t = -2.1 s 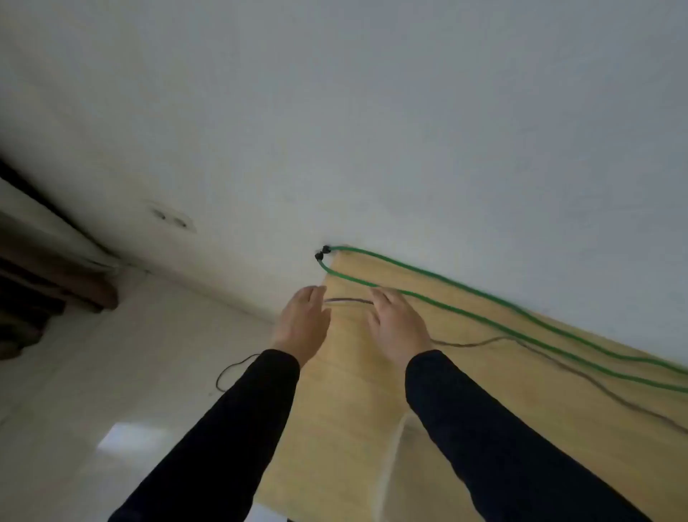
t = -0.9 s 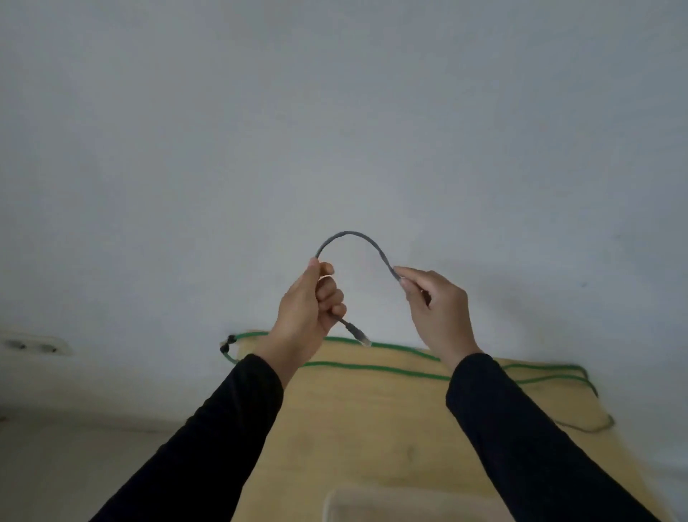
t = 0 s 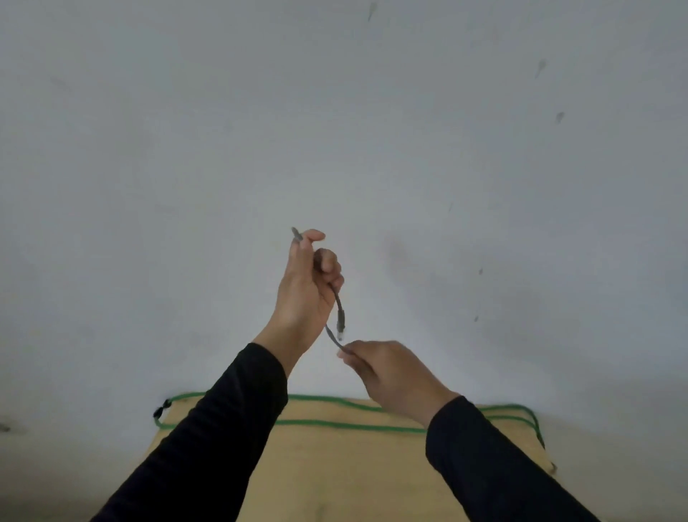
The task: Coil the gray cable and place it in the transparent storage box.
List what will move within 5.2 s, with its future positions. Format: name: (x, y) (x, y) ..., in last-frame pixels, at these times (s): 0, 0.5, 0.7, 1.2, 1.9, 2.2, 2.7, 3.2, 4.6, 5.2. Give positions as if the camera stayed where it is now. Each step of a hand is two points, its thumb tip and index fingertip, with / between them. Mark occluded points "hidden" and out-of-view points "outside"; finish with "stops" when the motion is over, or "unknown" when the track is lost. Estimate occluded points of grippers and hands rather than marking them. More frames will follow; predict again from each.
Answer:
gray network cable: (335, 339) (363, 290) (355, 268) (321, 247) (344, 308) (331, 278) (263, 230) (327, 279) (331, 304) (309, 288)
left hand: (307, 238)/(324, 241) (336, 304)/(361, 321) (326, 280)/(362, 281) (270, 234)/(300, 217) (324, 312)/(358, 312) (307, 279)/(351, 270) (252, 228)/(255, 196) (298, 278)/(347, 272) (290, 273)/(324, 300) (246, 249)/(273, 249)
right hand: (345, 350)/(345, 360) (359, 274)/(359, 278) (358, 263)/(352, 275) (338, 287)/(320, 287) (336, 278)/(325, 272) (357, 261)/(340, 255) (294, 332)/(282, 325) (339, 248)/(324, 247) (328, 277)/(303, 257) (332, 281)/(311, 255)

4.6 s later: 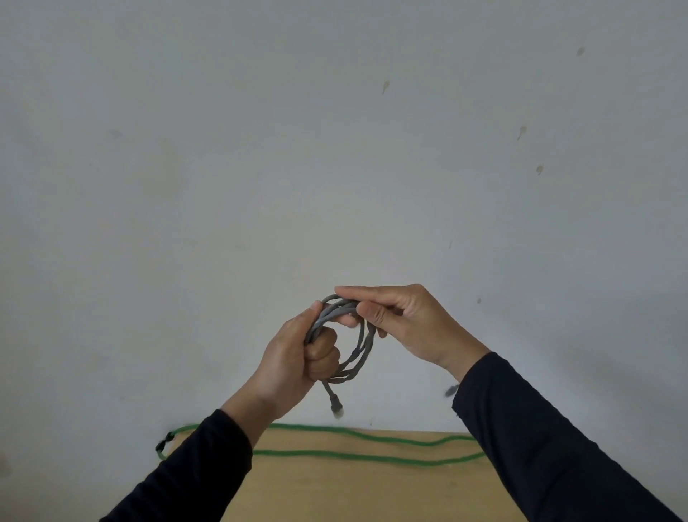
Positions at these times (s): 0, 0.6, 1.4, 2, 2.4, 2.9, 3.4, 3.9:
gray network cable: (349, 328) (327, 314) (336, 340) (344, 354) (341, 331) (323, 317) (312, 318) (275, 307)
left hand: (322, 298)/(354, 322) (279, 278)/(303, 278) (294, 308)/(318, 313) (311, 321)/(333, 330) (306, 303)/(329, 304) (277, 307)/(298, 304) (262, 307)/(283, 305) (220, 288)/(243, 284)
right hand: (355, 302)/(336, 284) (357, 306)/(339, 283) (407, 289)/(398, 297) (416, 290)/(403, 294) (359, 314)/(349, 318) (312, 348)/(309, 329) (288, 367)/(293, 370) (351, 330)/(346, 350)

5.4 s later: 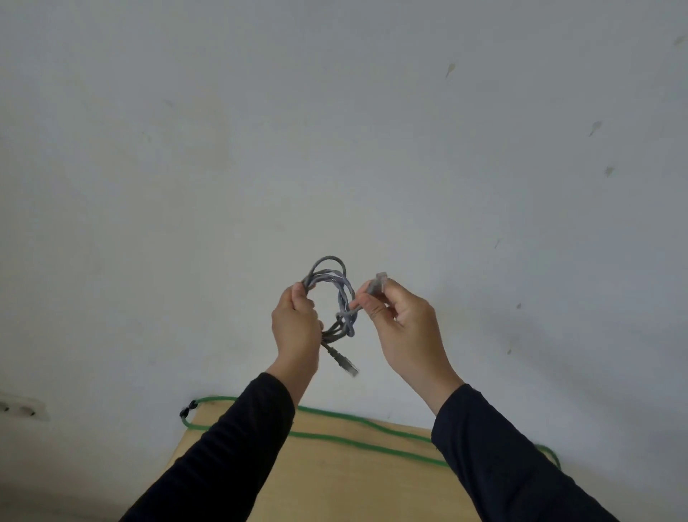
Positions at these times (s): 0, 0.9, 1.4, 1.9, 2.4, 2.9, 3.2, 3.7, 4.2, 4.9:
gray network cable: (340, 303) (364, 314) (374, 310) (374, 338) (338, 500) outside outside outside outside outside
left hand: (295, 286)/(317, 287) (324, 281)/(347, 286) (341, 280)/(365, 280) (337, 315)/(354, 301) (315, 458)/(326, 443) outside outside outside outside outside/(244, 514)
right hand: (362, 291)/(355, 302) (378, 292)/(388, 313) (371, 300)/(380, 266) (377, 320)/(387, 287) (348, 473)/(362, 432) outside outside outside outside outside/(303, 484)

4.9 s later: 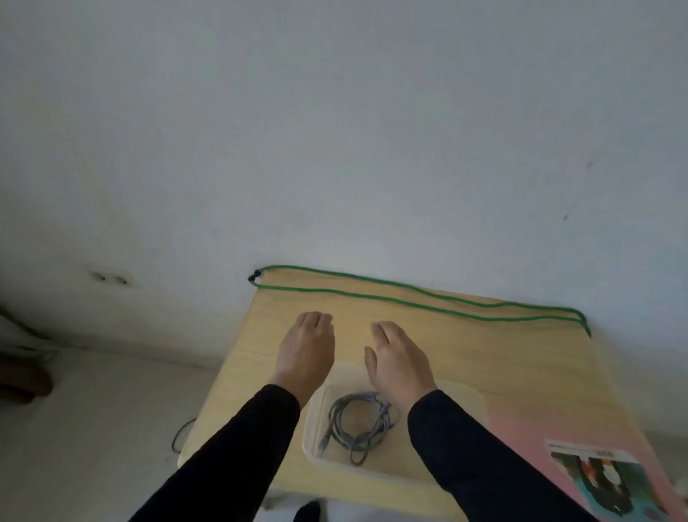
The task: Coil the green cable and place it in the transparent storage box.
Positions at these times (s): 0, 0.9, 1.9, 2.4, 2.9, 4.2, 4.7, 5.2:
green network cable: (411, 305) (387, 298) (414, 176) (435, 186) (461, 183) (444, 172) (404, 126) (427, 197)
left hand: (323, 344)/(327, 334) (271, 289)/(271, 289) (363, 168)/(379, 177) (401, 108)/(423, 92) (469, 158)/(482, 182) (455, 156)/(474, 169) (390, 59)/(430, 43) (431, 171)/(442, 199)
right hand: (366, 343)/(372, 316) (323, 308)/(316, 292) (433, 184)/(428, 168) (469, 212)/(456, 190) (470, 159)/(474, 151) (458, 150)/(459, 135) (452, 162)/(436, 148) (436, 161)/(430, 132)

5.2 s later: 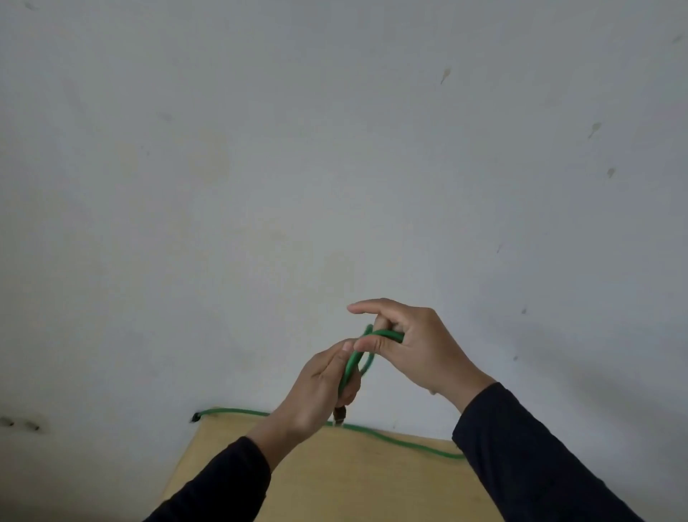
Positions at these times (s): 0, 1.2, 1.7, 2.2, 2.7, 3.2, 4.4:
green network cable: (361, 353) (351, 336) (377, 347) (353, 320) (343, 317) (353, 309) (359, 460)
left hand: (354, 340)/(367, 369) (327, 299)/(345, 299) (349, 313)/(366, 307) (321, 295)/(337, 292) (312, 292)/(329, 289) (312, 290)/(334, 290) (326, 434)/(335, 419)
right hand: (353, 336)/(347, 307) (395, 323)/(376, 308) (406, 302)/(399, 301) (355, 335)/(366, 312) (341, 358)/(333, 344) (344, 345)/(344, 328) (369, 438)/(372, 416)

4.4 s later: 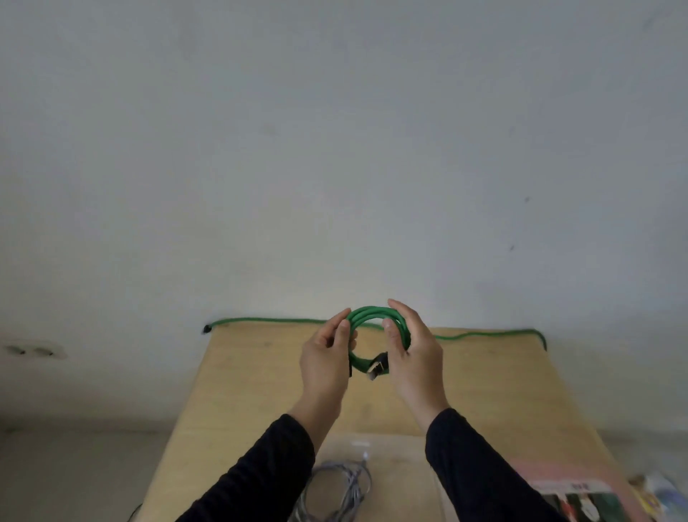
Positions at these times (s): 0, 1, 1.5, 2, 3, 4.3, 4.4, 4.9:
green network cable: (378, 336) (406, 489) (406, 472) (393, 515) hidden hidden hidden hidden
green network cable: (372, 325) (372, 325) (372, 325) (372, 325) (367, 326) (357, 241) (353, 244) (405, 232)
left hand: (342, 321)/(349, 308) (375, 466)/(373, 458) (384, 476)/(383, 461) (321, 433)/(322, 428) (224, 323)/(230, 314) (316, 162)/(338, 140) (326, 161)/(347, 141) (421, 212)/(458, 230)
right hand: (385, 319)/(385, 302) (417, 474)/(426, 439) (411, 496)/(413, 479) (369, 436)/(371, 406) (271, 332)/(270, 322) (396, 266)/(385, 236) (400, 262)/(382, 238) (435, 194)/(438, 181)

